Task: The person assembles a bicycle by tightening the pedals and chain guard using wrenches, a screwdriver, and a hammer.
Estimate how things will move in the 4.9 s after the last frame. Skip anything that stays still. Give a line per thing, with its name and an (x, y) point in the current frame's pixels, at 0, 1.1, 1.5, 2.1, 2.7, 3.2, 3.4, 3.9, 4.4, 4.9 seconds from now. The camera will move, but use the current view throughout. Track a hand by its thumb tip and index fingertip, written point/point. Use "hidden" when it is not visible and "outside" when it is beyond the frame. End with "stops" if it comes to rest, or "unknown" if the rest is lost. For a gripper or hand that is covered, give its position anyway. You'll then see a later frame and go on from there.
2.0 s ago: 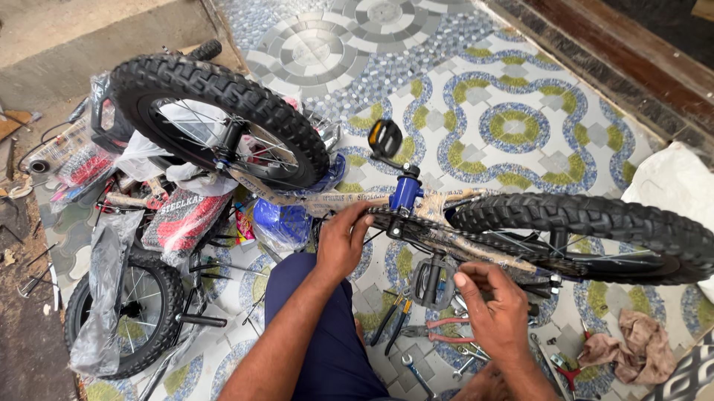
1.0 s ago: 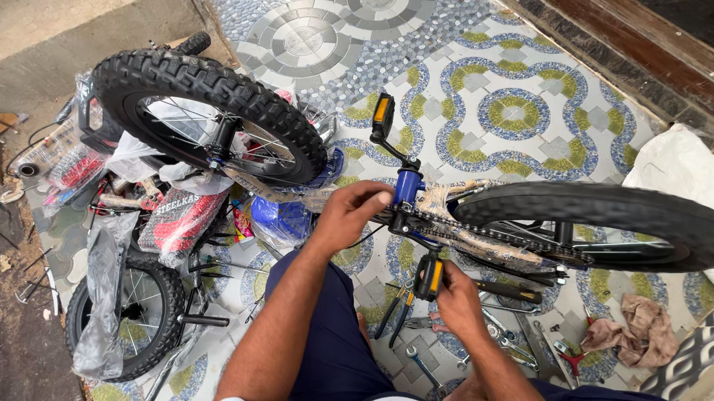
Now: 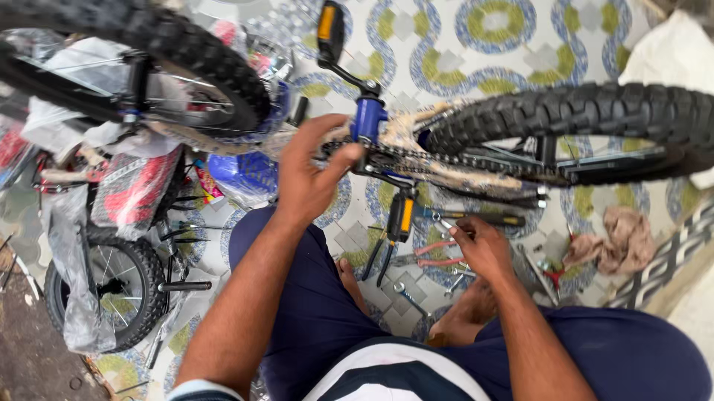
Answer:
large grey double-ended wrench: (533, 273) (518, 274) (515, 265) (452, 274) (396, 250) (364, 260) (236, 209) (251, 145) (265, 139) (278, 148)
left hand: (358, 150)/(342, 120) (296, 141)/(301, 134) (282, 136)/(292, 132) (325, 283)/(311, 266) (343, 257)/(343, 236) (354, 241)/(368, 226) (277, 188)/(268, 156) (273, 132)/(284, 131) (298, 129)/(298, 132) (306, 145)/(300, 137)
right hand: (452, 230)/(459, 224) (515, 262)/(524, 258) (516, 285)/(524, 282) (462, 302)/(442, 288) (403, 244)/(381, 248) (373, 278)/(366, 277) (398, 283)/(397, 255) (413, 290)/(414, 268) (410, 283)/(411, 262) (412, 284)/(414, 262)

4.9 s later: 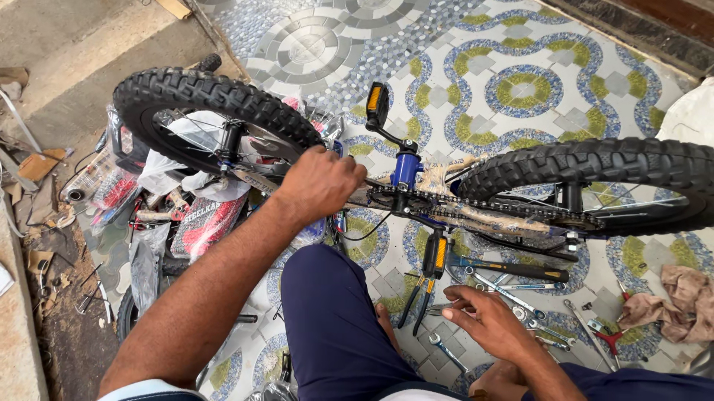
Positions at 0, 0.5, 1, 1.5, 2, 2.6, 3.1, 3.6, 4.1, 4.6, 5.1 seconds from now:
large grey double-ended wrench: (332, 176) (327, 177) (322, 181) (286, 155) (400, 237) (496, 309) (506, 315) (503, 313) (494, 315) stops
large wrench with worn blue handle: hidden hidden hidden hidden (243, 306) (323, 321) (309, 330) (292, 340) (272, 353) (243, 307) (310, 243)
left hand: (352, 181)/(348, 175) (358, 185)/(342, 181) (357, 186)/(339, 178) (309, 156)/(308, 152) (359, 254)/(360, 239) (314, 356)/(310, 353) (326, 386)/(324, 383) (311, 389)/(306, 387) (264, 369)/(263, 369) (234, 279)/(276, 273) (270, 224)/(320, 199)
right hand: (445, 312)/(448, 294) (436, 316)/(439, 296) (441, 315)/(443, 294) (453, 309)/(457, 288) (377, 279)/(378, 262) (493, 322)/(502, 312) (516, 321)/(514, 310) (497, 324)/(500, 309) (473, 321)/(476, 304) (420, 315)/(418, 294) (364, 314)/(359, 308)

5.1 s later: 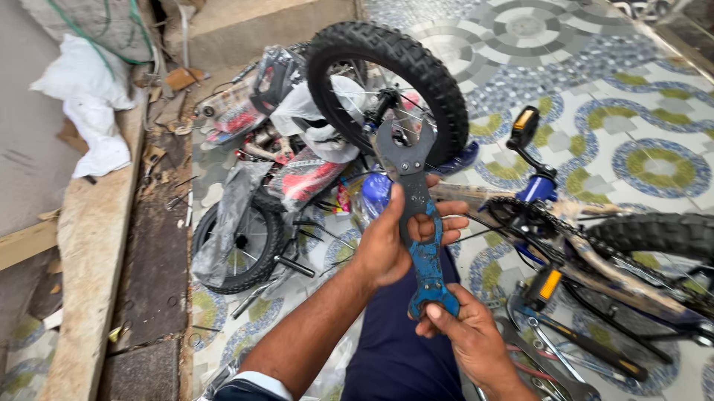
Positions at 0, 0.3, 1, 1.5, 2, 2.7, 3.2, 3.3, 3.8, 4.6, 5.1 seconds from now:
child's bicycle with blue frame and black pedals: (533, 206) (533, 206) (533, 206) (533, 206) (533, 206) (514, 210) (520, 215) (517, 211) (521, 212) (515, 216) (518, 209)
large wrench with worn blue handle: (419, 221) (433, 211) (431, 146) (435, 145) (453, 159) (446, 160) (445, 164) (444, 162) (451, 159) (452, 167) (453, 157)
left hand: (393, 190)/(439, 187) (429, 228)/(441, 218) (436, 145)/(431, 147) (445, 147)/(442, 150) (461, 170)/(447, 163) (455, 164)/(444, 162) (458, 165)/(449, 164) (454, 167)/(443, 166) (459, 167)/(453, 167) (469, 173)/(461, 175) (469, 169)/(455, 172)
right hand: (432, 305)/(426, 299) (431, 328)/(435, 300) (475, 353)/(477, 335) (469, 351)/(471, 334) (465, 352)/(467, 337) (457, 355)/(459, 339) (454, 357)/(458, 338) (454, 358)/(457, 339) (454, 356)/(456, 337) (552, 255)/(561, 245) (527, 227)/(545, 223)

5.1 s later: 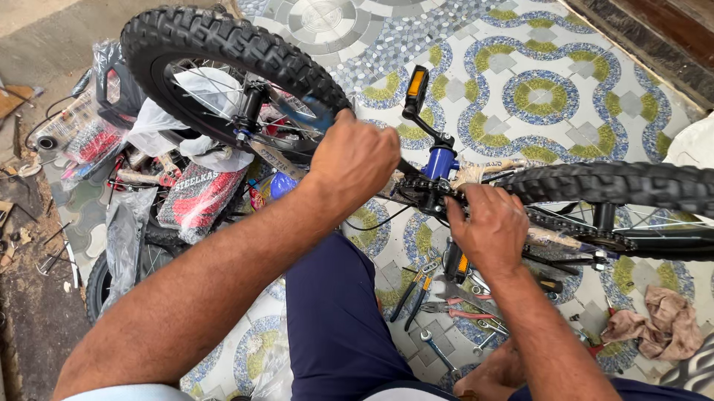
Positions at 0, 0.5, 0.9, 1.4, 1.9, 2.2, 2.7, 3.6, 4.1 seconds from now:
large grey double-ended wrench: (474, 302) (474, 302) (474, 302) (474, 302) (474, 302) (473, 304) (471, 308) (492, 340) (544, 224)
large wrench with worn blue handle: (359, 145) (357, 144) (352, 145) (353, 152) (348, 148) (344, 147) (341, 152) (350, 146) (352, 145)
left hand: (381, 152)/(368, 157) (369, 147)/(364, 149) (367, 152)/(362, 151) (375, 162)/(362, 151) (377, 161)/(360, 148) (362, 153)/(357, 149) (353, 155)/(348, 152) (363, 151)/(356, 155) (365, 148)/(357, 152)
right hand: (448, 199)/(463, 192) (455, 195)/(467, 193) (455, 196)/(467, 192) (431, 175)/(457, 178) (440, 170)/(456, 184) (428, 258)/(436, 236) (463, 308)/(467, 303) (499, 356)/(490, 336) (530, 239)/(539, 205)

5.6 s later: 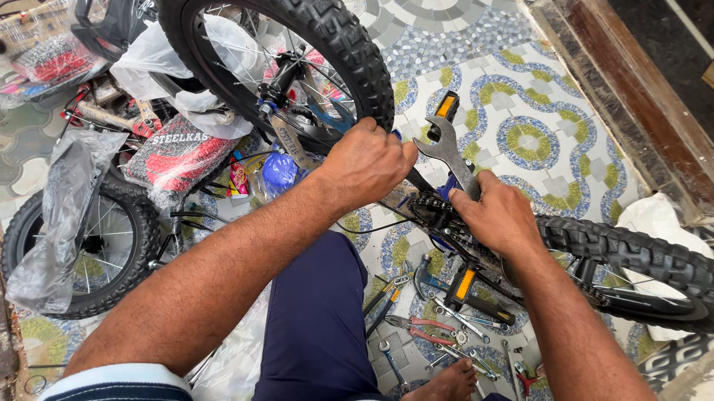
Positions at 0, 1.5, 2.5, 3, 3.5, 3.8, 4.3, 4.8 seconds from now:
child's bicycle with blue frame and black pedals: (444, 204) (448, 206) (445, 211) (445, 215) (441, 214) (444, 208) (442, 218) (449, 222)
large grey double-ended wrench: (474, 192) (470, 188) (467, 190) (466, 191) (460, 193) (464, 184) (461, 197) (509, 240)
large wrench with worn blue handle: (382, 154) (360, 158) (365, 170) (358, 175) (357, 173) (359, 161) (376, 180) (258, 239)
left hand: (394, 160)/(387, 159) (385, 175)/(371, 158) (386, 181)/(374, 166) (382, 189)/(374, 170) (380, 186)/(379, 161) (383, 185)/(380, 163) (390, 187)/(396, 181) (265, 247)/(262, 220)
right hand: (453, 195)/(476, 196) (456, 196)/(477, 200) (454, 201)/(476, 207) (452, 204)/(473, 205) (450, 202)/(469, 203) (453, 196)/(470, 195) (444, 201)/(468, 205) (498, 256)/(505, 267)

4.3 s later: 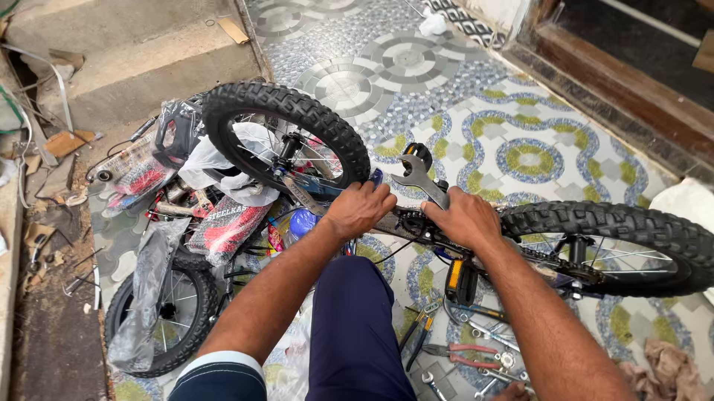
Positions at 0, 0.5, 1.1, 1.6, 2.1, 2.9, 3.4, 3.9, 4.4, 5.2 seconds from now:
child's bicycle with blue frame and black pedals: (430, 221) (433, 221) (433, 221) (431, 217) (429, 220) (434, 221) (432, 222) (428, 223) (437, 218) (441, 211)
large grey double-ended wrench: (442, 200) (483, 219) (493, 381) (486, 373) (489, 378) (471, 373) (468, 356) (465, 358) (462, 352) (487, 319)
large wrench with worn blue handle: (366, 200) (286, 270) hidden hidden hidden hidden hidden hidden hidden hidden
left hand: (379, 204)/(383, 198) (293, 276)/(288, 253) (336, 263)/(335, 260) (457, 279)/(454, 279) (382, 246)/(374, 246) (457, 290)/(449, 289) (380, 256)/(366, 253) (452, 299)/(434, 295) (443, 244)/(427, 213) (451, 234)/(456, 232)
right hand: (424, 205)/(452, 206) (467, 235)/(487, 249) (467, 397)/(470, 369) (464, 386)/(470, 365) (467, 390)/(477, 373) (454, 386)/(458, 369) (457, 366)/(449, 347) (456, 364)/(448, 347) (448, 354)/(454, 350) (625, 320)/(637, 307)

